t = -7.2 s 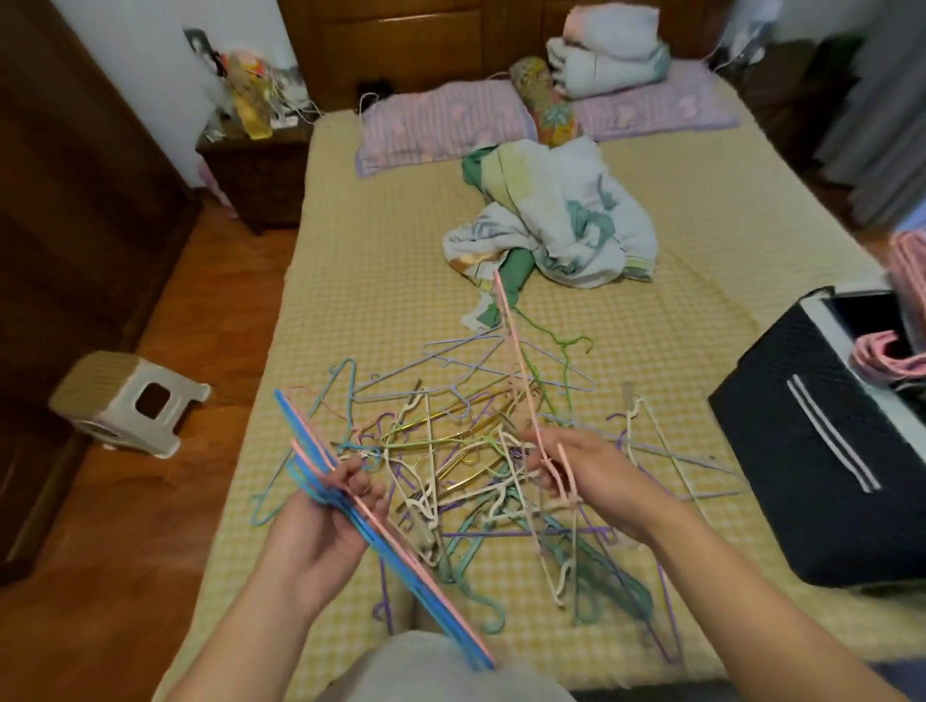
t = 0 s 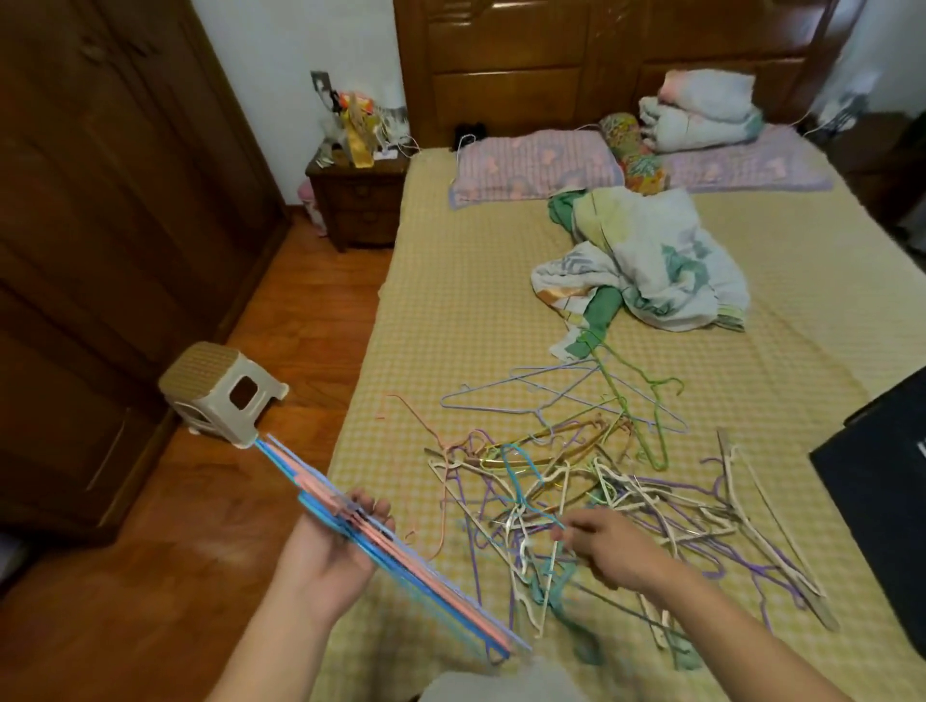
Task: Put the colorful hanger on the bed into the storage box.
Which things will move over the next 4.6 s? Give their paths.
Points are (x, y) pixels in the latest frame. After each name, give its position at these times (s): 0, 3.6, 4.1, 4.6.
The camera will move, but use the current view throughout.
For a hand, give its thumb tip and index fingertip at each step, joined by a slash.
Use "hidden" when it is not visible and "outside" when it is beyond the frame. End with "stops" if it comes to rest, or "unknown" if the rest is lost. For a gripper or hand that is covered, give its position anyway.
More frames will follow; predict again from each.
bunch of colorful hangers: (379, 538) hidden hidden (339, 446)
pink hanger: (431, 470) (544, 384) (446, 421) hidden
right hand: (558, 526)/(562, 545) (623, 125)/(623, 195) (472, 183)/(481, 234) (449, 289)/(441, 300)

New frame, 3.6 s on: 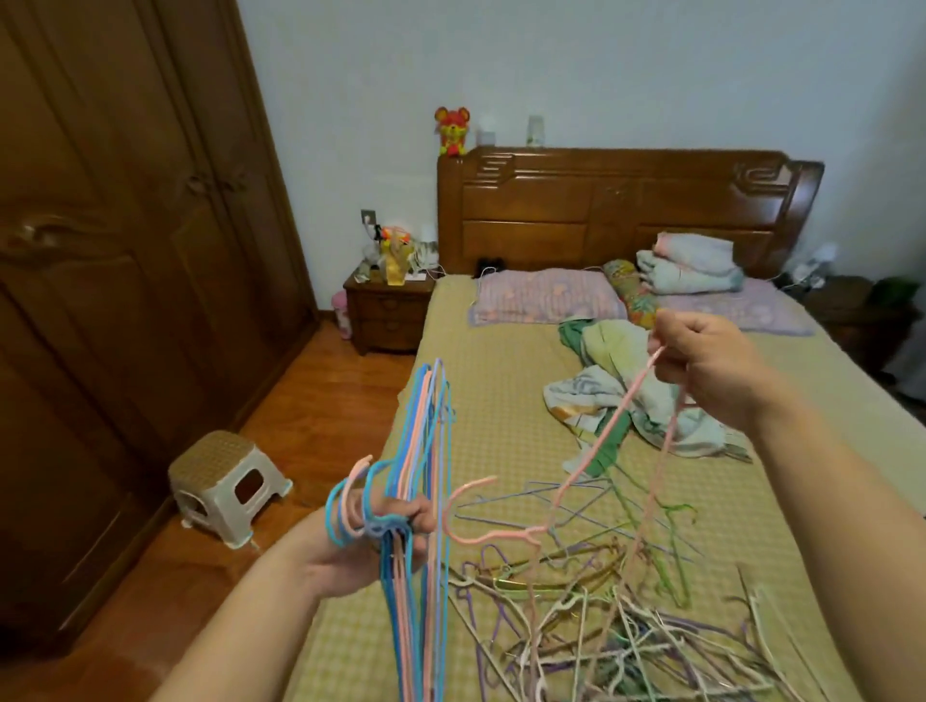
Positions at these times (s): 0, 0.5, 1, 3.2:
pink hanger: (600, 499) (500, 529) hidden hidden
light blue wire hanger: (514, 504) (514, 504) (514, 504) (517, 438)
right hand: (652, 310)/(651, 353) (525, 329)/(531, 368) (501, 410)/(490, 418) (525, 476)/(533, 459)

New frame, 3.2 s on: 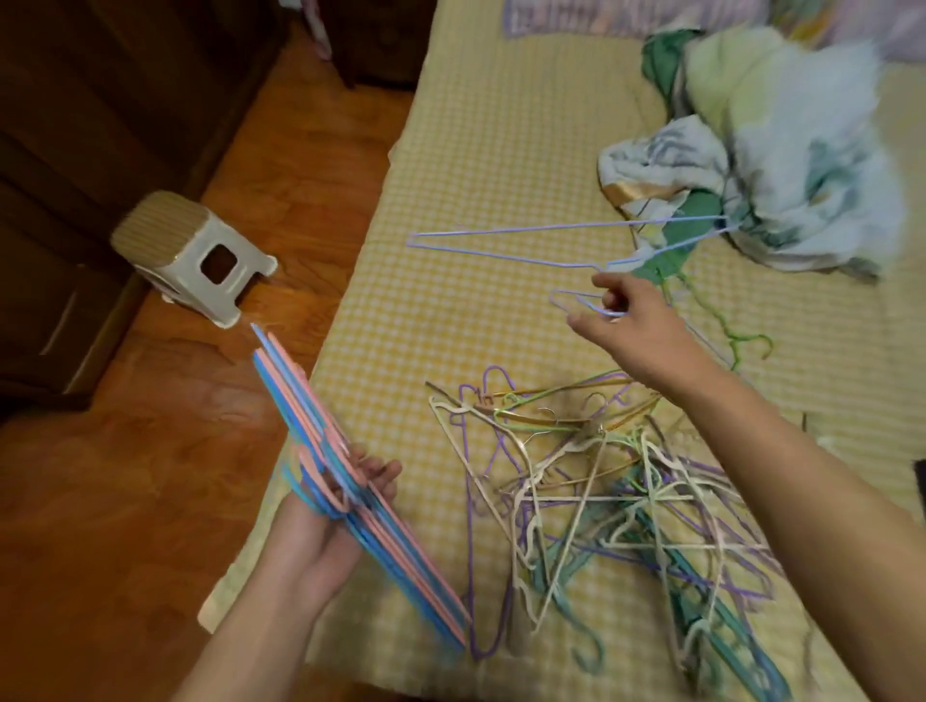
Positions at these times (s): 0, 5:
right hand: (573, 315)/(590, 284) (786, 493)/(771, 505)

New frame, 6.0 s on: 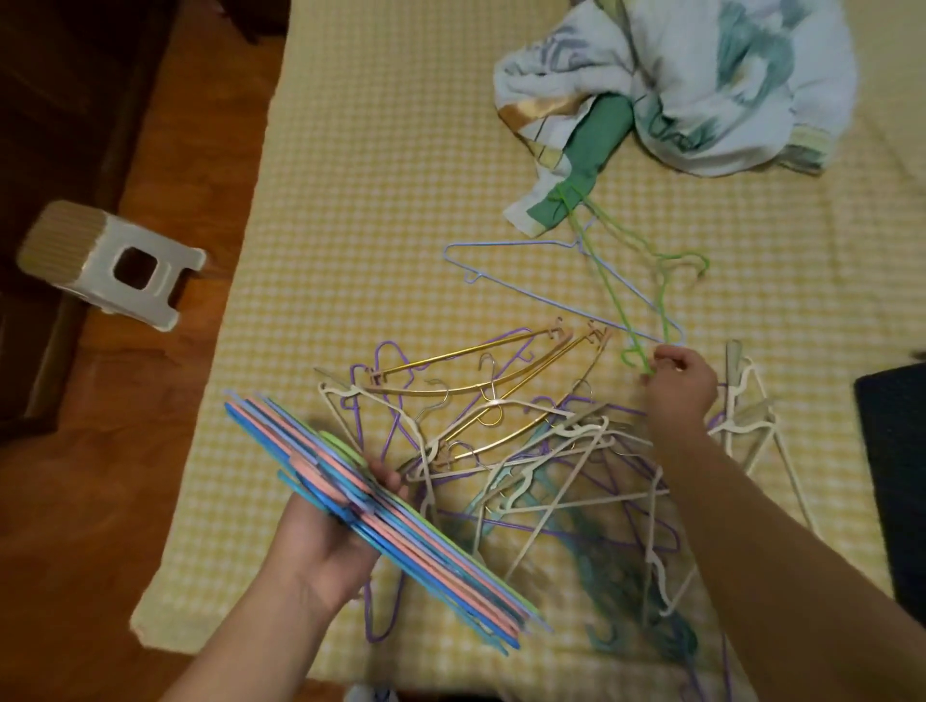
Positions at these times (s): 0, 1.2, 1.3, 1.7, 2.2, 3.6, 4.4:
bunch of colorful hangers: (376, 514) outside hidden hidden outside (395, 517) (208, 680)
bright green hanger: (634, 275) (336, 514) (335, 529) hidden outside (409, 491) (205, 685)
light blue wire hanger: (561, 282) (561, 282) (561, 282) (561, 282) (561, 282) (568, 269) (398, 433)

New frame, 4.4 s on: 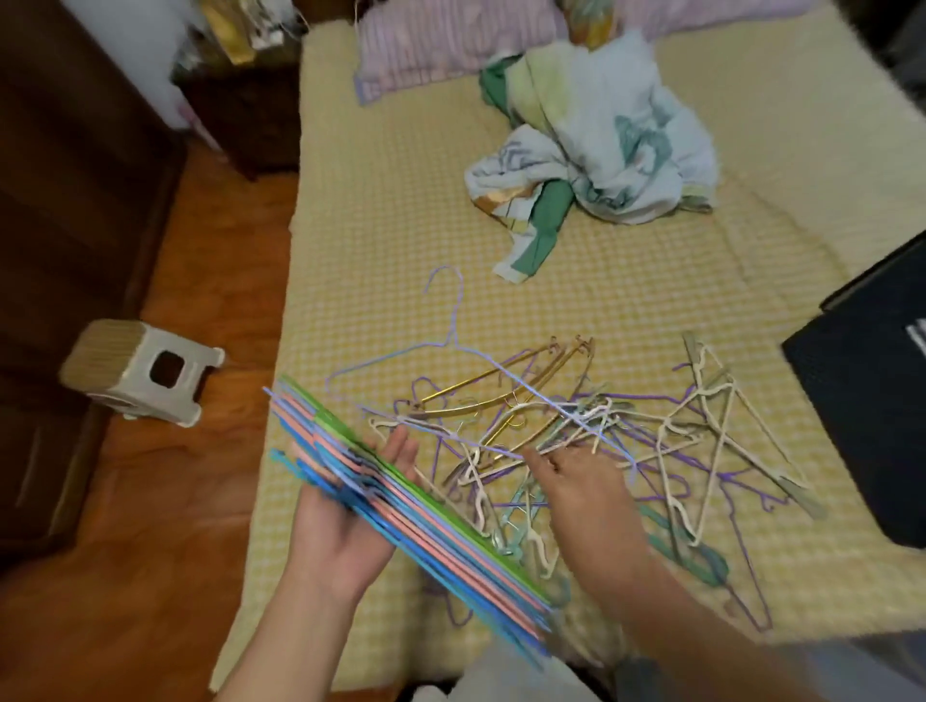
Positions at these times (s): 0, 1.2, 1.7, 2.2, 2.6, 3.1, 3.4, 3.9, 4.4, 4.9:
bunch of colorful hangers: (405, 514) (198, 629) outside outside outside hidden hidden hidden hidden hidden
light blue wire hanger: (470, 391) (216, 522) (245, 579) hidden hidden hidden hidden hidden hidden hidden
left hand: (340, 440)/(388, 413) (122, 495)/(216, 490) (25, 565)/(184, 507) outside outside unknown
right hand: (572, 519)/(536, 448) (247, 590)/(284, 622) (282, 695)/(318, 678) outside outside unknown

